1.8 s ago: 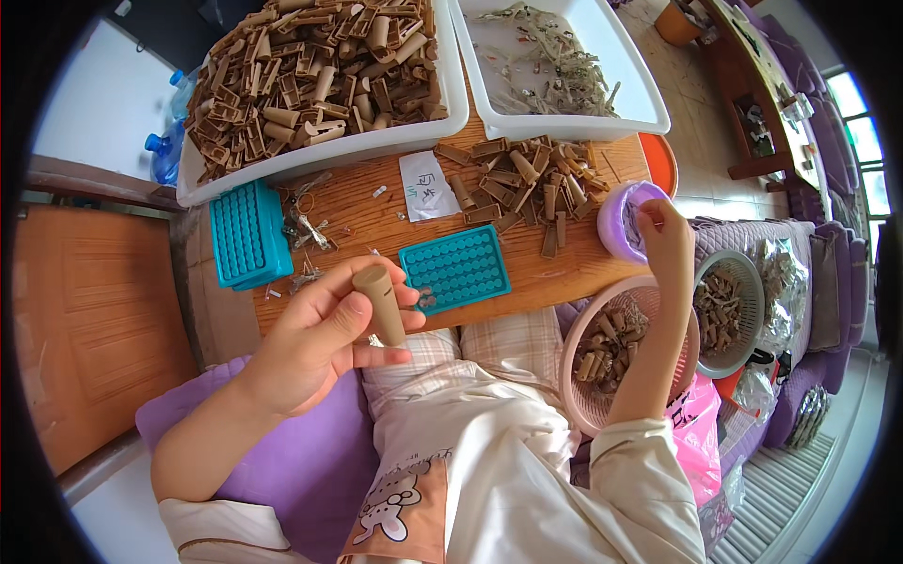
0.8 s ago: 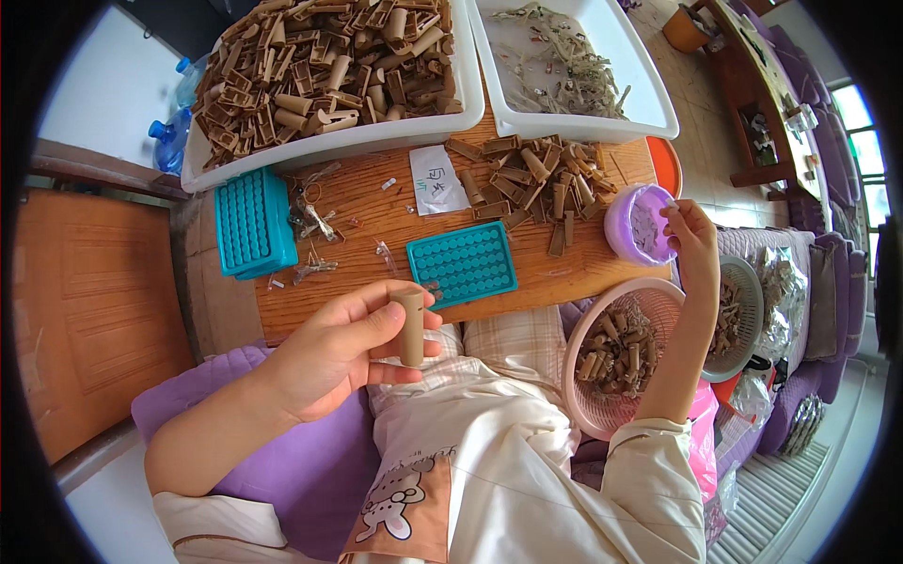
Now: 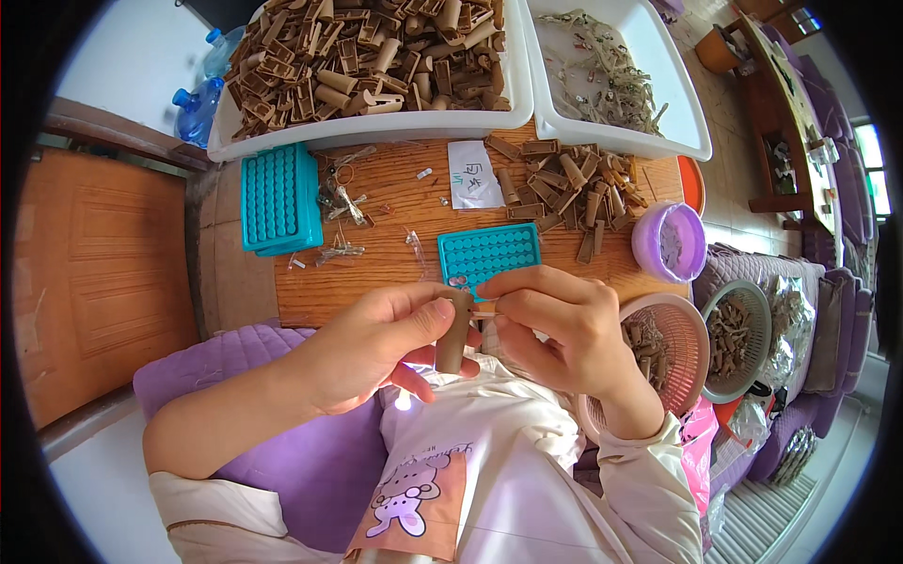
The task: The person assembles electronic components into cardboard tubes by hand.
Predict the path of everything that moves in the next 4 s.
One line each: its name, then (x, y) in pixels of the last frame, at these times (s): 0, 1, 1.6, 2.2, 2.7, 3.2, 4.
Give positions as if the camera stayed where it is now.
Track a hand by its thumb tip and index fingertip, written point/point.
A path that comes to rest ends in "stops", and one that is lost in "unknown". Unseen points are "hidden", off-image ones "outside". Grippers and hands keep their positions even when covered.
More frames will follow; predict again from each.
assembled brown cork-shaped tube: (453, 331) (453, 337) (456, 337) (449, 334) (477, 362) hidden hidden
left hand: (453, 299)/(475, 312) (456, 309)/(474, 326) (458, 305)/(477, 315) (445, 301)/(469, 314) (480, 332)/(496, 338) (347, 51)/(328, 47) (350, 52)/(342, 31)
right hand: (508, 319)/(506, 316) (486, 325)/(491, 325) (490, 311)/(495, 305) (478, 313)/(480, 308) (494, 344)/(495, 325) (664, 340)/(658, 330) (606, 79)/(599, 69)

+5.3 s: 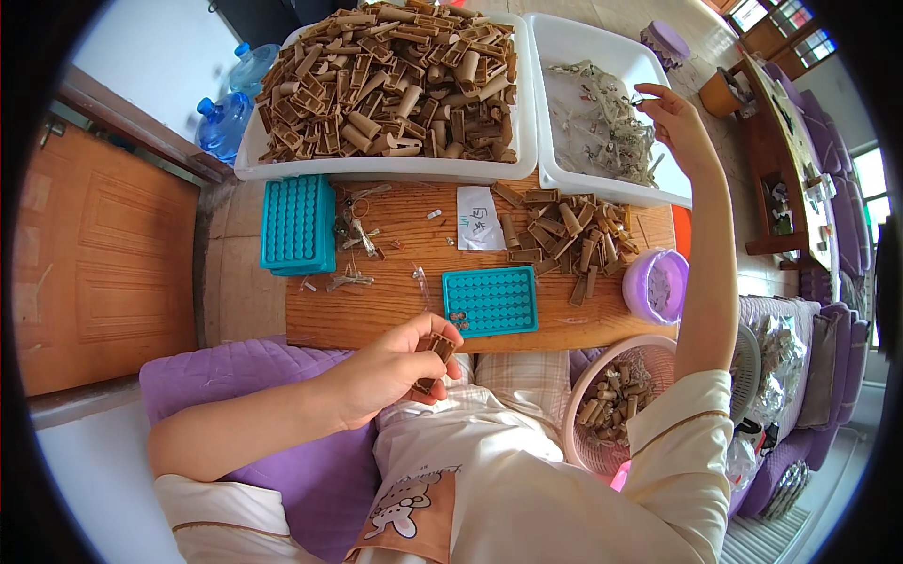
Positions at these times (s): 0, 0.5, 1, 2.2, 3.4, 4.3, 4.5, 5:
brown hollow tube shell: (435, 361) (404, 327) (405, 337) (411, 303) (426, 282) (443, 320) (441, 320) (435, 315)
small circuit board with LED wire bundle: (638, 104) (459, 318) (460, 331) (409, 302) (424, 290) (441, 312) (439, 317) (433, 314)
left hand: (444, 370)/(458, 345) (461, 344)/(456, 296) (459, 356)/(446, 315) (412, 311)/(421, 261) (435, 304)/(433, 239) (442, 330)/(448, 289) (442, 339)/(448, 294) (428, 327)/(444, 299)
right hand: (643, 108)/(636, 96) (468, 324)/(469, 289) (476, 329)/(483, 309) (432, 335)/(448, 297) (421, 311)/(451, 249) (471, 314)/(469, 305) (476, 325)/(487, 313) (479, 325)/(483, 298)

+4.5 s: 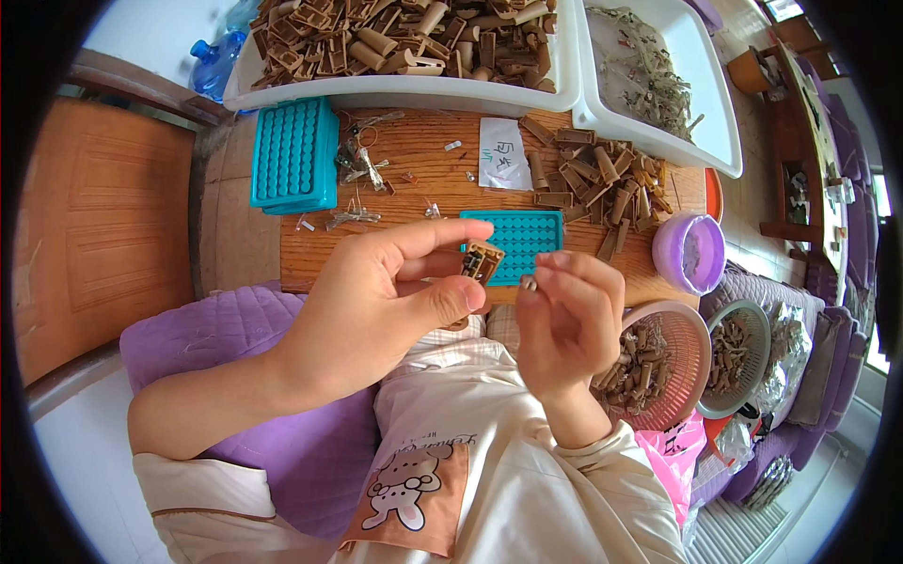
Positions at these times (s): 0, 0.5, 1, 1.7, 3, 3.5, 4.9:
brown hollow tube shell: (477, 268) (470, 261) (478, 275) (483, 277) (475, 275) (487, 298) (486, 314)
small circuit board with LED wire bundle: (474, 264) (467, 260) (475, 275) (480, 280) (474, 276) (484, 300) (486, 314)
left hand: (481, 293)/(485, 235) (462, 276)/(481, 241) (473, 295)/(488, 255) (487, 308)/(487, 249) (476, 287)/(489, 249) (490, 322)/(496, 265) (486, 326)/(495, 302)
right hand: (512, 275)/(531, 263) (505, 273)/(513, 243) (503, 267)/(505, 265) (492, 288)/(515, 290) (481, 262)/(482, 252) (503, 295)/(526, 293) (549, 197)/(556, 194)

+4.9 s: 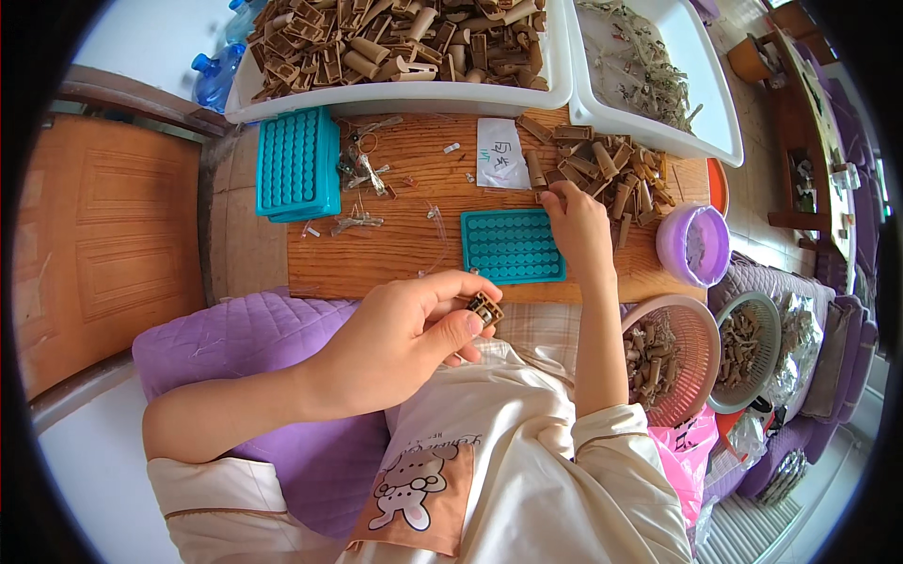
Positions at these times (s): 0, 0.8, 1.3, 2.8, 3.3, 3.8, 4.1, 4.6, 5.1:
brown hollow tube shell: (481, 312) (446, 256) (448, 240) (457, 260) (443, 260) (445, 273) (450, 283) (454, 290) (461, 298)
brown half-round tube cover: (552, 196) (563, 223) (481, 241) (470, 264) (451, 260) (453, 274) (458, 284) (462, 292) (467, 298)
small circuit board with LED wire bundle: (481, 312) (448, 246) (459, 243) hidden hidden hidden hidden hidden hidden
left hand: (481, 324)/(491, 300) (436, 241)/(454, 211) (455, 271)/(462, 209) (468, 262)/(486, 246) (424, 219)/(465, 229) (432, 232)/(466, 245) (441, 242)/(469, 252) (450, 251)/(477, 263) (459, 256)/(484, 274)
right hand: (548, 195)/(555, 192) (546, 238)/(581, 198) (470, 280)/(482, 223) (437, 311)/(429, 310) (702, 233)/(704, 223) (702, 235)/(702, 228) (714, 240)/(710, 234) (714, 250)/(715, 236) (718, 247)/(719, 242)

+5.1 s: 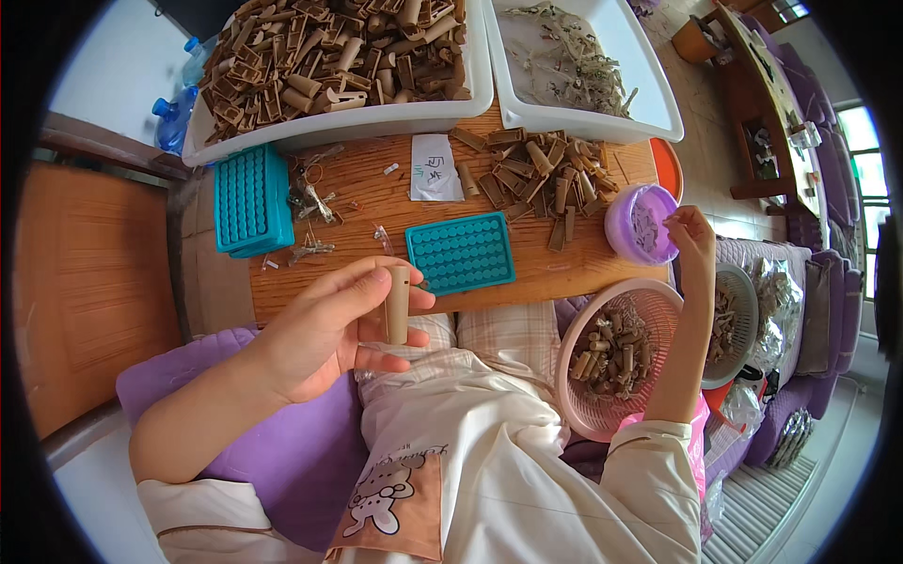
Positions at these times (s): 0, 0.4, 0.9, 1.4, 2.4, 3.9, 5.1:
brown hollow tube shell: (394, 305) (391, 303) (388, 292) (397, 313) (432, 339) hidden hidden
brown half-round tube cover: (402, 305) (400, 304) (398, 291) (407, 315) (440, 344) hidden hidden
brown hollow tube shell: hidden hidden hidden hidden hidden (375, 67) (377, 279)
small circuit board with LED wire bundle: hidden hidden hidden hidden hidden (575, 47) (603, 112)
clear plastic pull tab: (665, 228) (672, 230) (539, 273) (421, 289) hidden hidden hidden
left hand: (383, 264)/(416, 280) (378, 258)/(413, 275) (372, 249)/(413, 272) (379, 263)/(424, 282) (437, 306)/(451, 323) (391, 66)/(391, 56) (376, 270)/(410, 267)
right hand: (671, 224)/(670, 219) (682, 218)/(686, 211) (541, 272)/(534, 257) (448, 277)/(440, 271) (465, 329)/(438, 296) (576, 45)/(577, 43) (611, 133)/(620, 116)

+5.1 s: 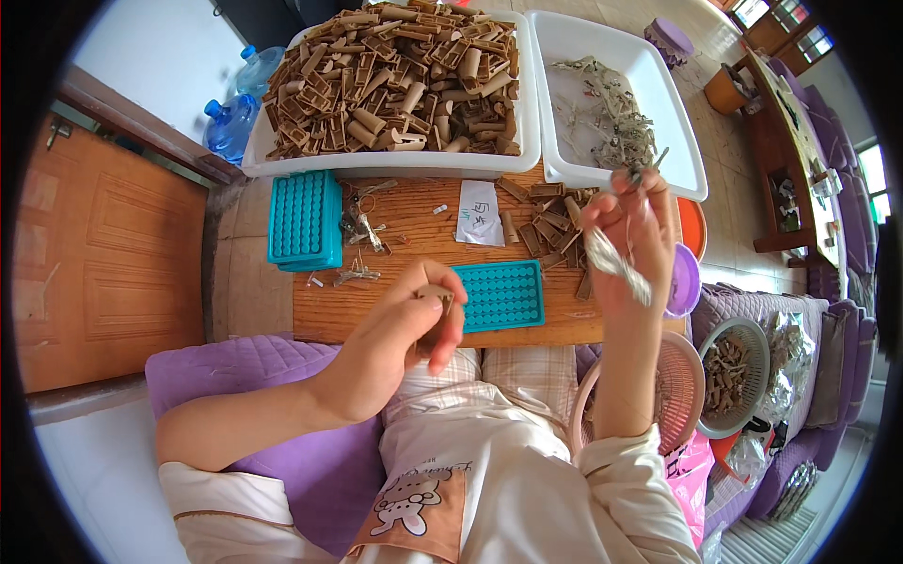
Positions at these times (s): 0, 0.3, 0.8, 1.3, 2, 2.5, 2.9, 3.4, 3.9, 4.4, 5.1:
brown hollow tube shell: (435, 310) (403, 291) (418, 301) (410, 317) (436, 294) (451, 320) (432, 283) (427, 281) (427, 276) (434, 281) (441, 295)
small circuit board with LED wire bundle: (631, 183) (561, 250) (504, 287) (470, 308) (481, 312) (467, 329) (433, 284) (427, 275) (425, 266) (429, 289) (439, 281)
left hand: (436, 302)/(462, 303) (404, 272)/(428, 266) (441, 301)/(454, 296) (465, 326)/(464, 288) (439, 302)/(457, 266) (459, 360)/(468, 284) (437, 295)/(445, 236) (424, 278)/(425, 232) (401, 256)/(429, 224) (432, 295)/(442, 258) (444, 285)/(456, 258)
right hand: (636, 202)/(644, 186) (587, 257)/(564, 233) (536, 303)/(519, 271) (486, 311)/(490, 290) (478, 329)/(499, 309) (470, 341)/(481, 326) (455, 326)/(460, 288) (451, 316)/(471, 275) (441, 310)/(450, 247) (423, 291)/(432, 237) (467, 318)/(468, 313)

